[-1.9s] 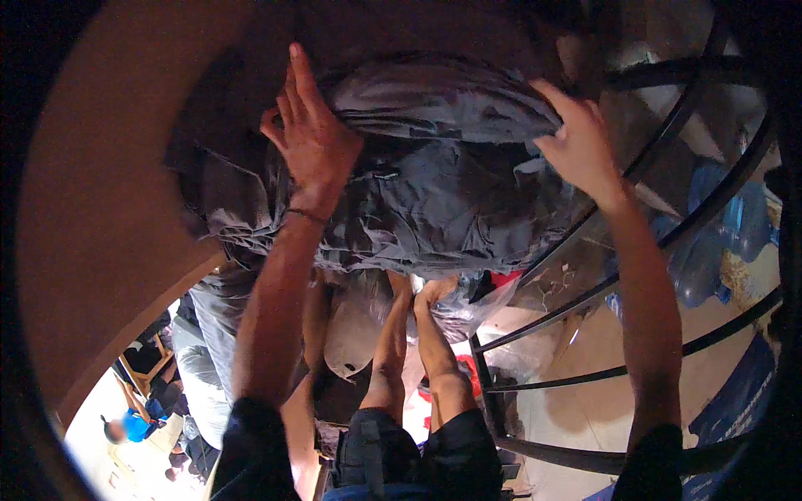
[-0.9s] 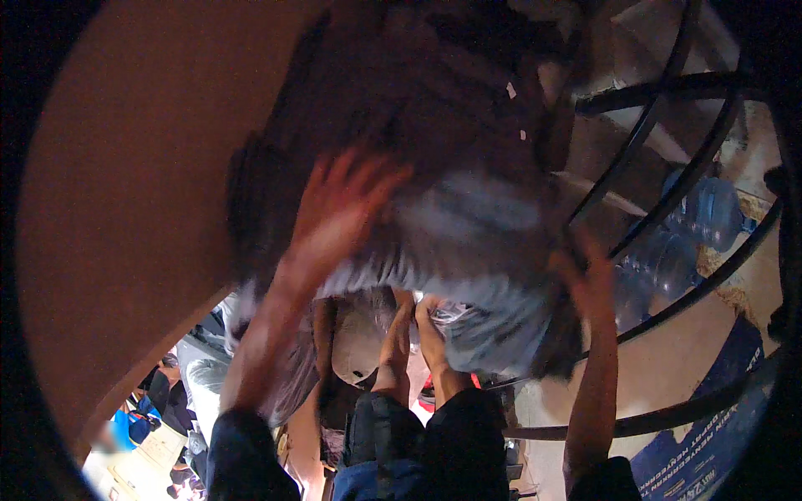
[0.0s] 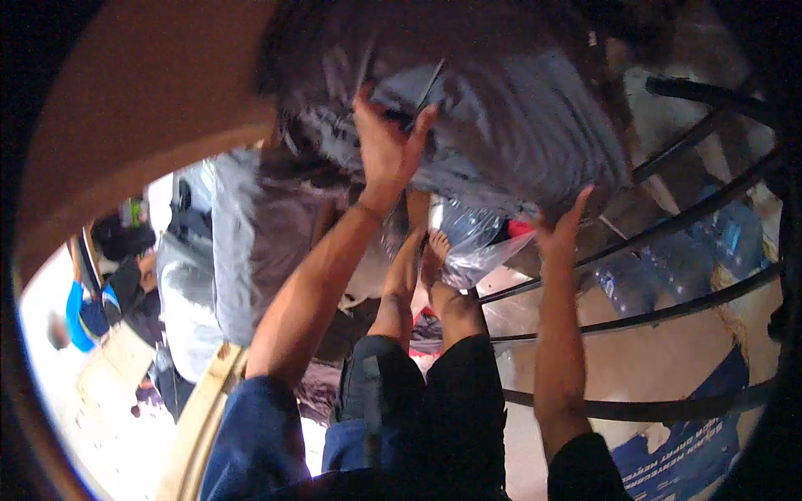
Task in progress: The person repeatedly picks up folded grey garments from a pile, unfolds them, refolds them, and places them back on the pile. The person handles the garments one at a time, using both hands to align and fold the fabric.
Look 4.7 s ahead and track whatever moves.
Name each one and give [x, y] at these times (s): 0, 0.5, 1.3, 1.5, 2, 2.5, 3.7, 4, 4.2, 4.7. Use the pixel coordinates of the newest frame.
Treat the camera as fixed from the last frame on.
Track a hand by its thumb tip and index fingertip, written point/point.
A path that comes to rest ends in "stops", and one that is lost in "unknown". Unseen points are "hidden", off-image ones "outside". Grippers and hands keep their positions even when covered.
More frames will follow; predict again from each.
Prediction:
folded bundle of grey garments: [501, 113] [545, 190] [376, 351] [328, 400] [314, 399] [320, 381] [318, 362] [318, 362] [318, 362] hidden
loose bunch of grey garments: hidden hidden [371, 285] [371, 285] [371, 285] [371, 285] [371, 285] [371, 285] [371, 285] [470, 35]
left hand: [432, 105]/[370, 86] [445, 80]/[374, 86] [320, 367]/[329, 355] [308, 418]/[313, 408] [319, 424]/[322, 417] [310, 360]/[297, 364] [320, 381]/[309, 386] [345, 341]/[337, 336] [342, 271]/[340, 269] [403, 90]/[416, 66]
right hand: [588, 204]/[592, 200] [576, 304]/[610, 286] [464, 399]/[473, 370] [341, 398]/[345, 380] [339, 376]/[339, 364] [358, 372]/[353, 363] [347, 365]/[343, 354] [462, 352]/[465, 340] [532, 275]/[532, 265] [504, 89]/[503, 73]

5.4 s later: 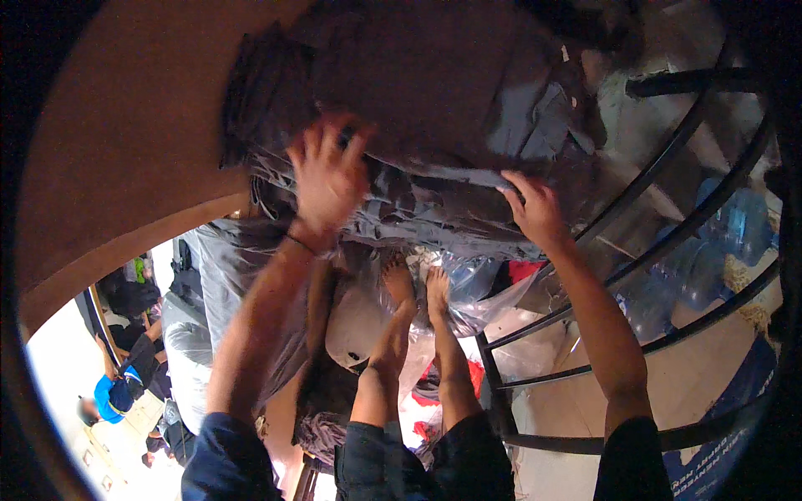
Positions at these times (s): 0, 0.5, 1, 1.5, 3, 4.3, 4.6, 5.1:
loose bunch of grey garments: [432, 100] [431, 102] [425, 105] [436, 107] [420, 131] [415, 166] [418, 157] [415, 172]
left hand: [360, 174]/[371, 137] [469, 202]/[452, 192] [481, 203]/[469, 200] [471, 212]/[458, 187] [471, 215]/[437, 198] [536, 216]/[522, 196] [473, 222]/[433, 201] [502, 209]/[480, 179]
right hand: [504, 192]/[506, 174] [514, 197]/[518, 181] [507, 205]/[507, 186] [536, 148]/[548, 123] [540, 127]/[545, 120] [534, 198]/[538, 157] [550, 131]/[559, 113] [564, 108]/[579, 95]

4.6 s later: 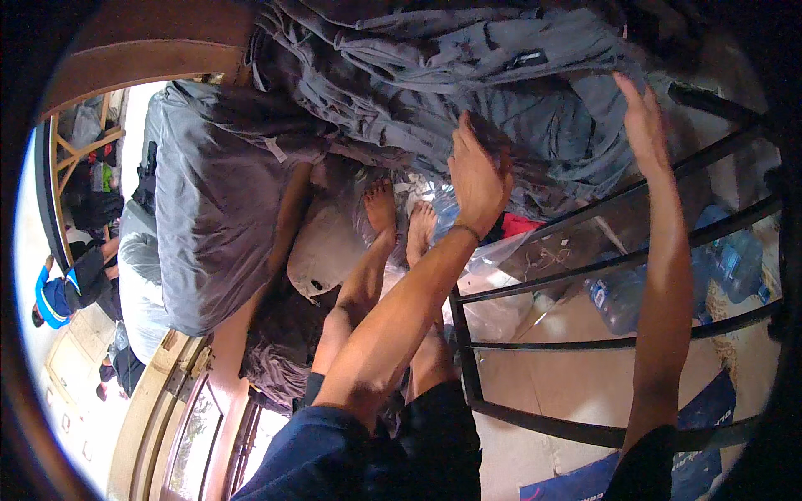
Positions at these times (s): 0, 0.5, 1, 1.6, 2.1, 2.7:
loose bunch of grey garments: [470, 53] [472, 62] [470, 51] [479, 90] [475, 55] [455, 41]
left hand: [503, 149]/[463, 114] [553, 138]/[541, 95] [505, 121]/[494, 104] [533, 60]/[536, 40] [519, 107]/[511, 94] [474, 109]/[491, 86]
right hand: [611, 83]/[618, 73] [632, 68]/[643, 66] [638, 47]/[645, 44] [585, 57]/[624, 33] [587, 77]/[612, 37] [601, 41]/[620, 11]

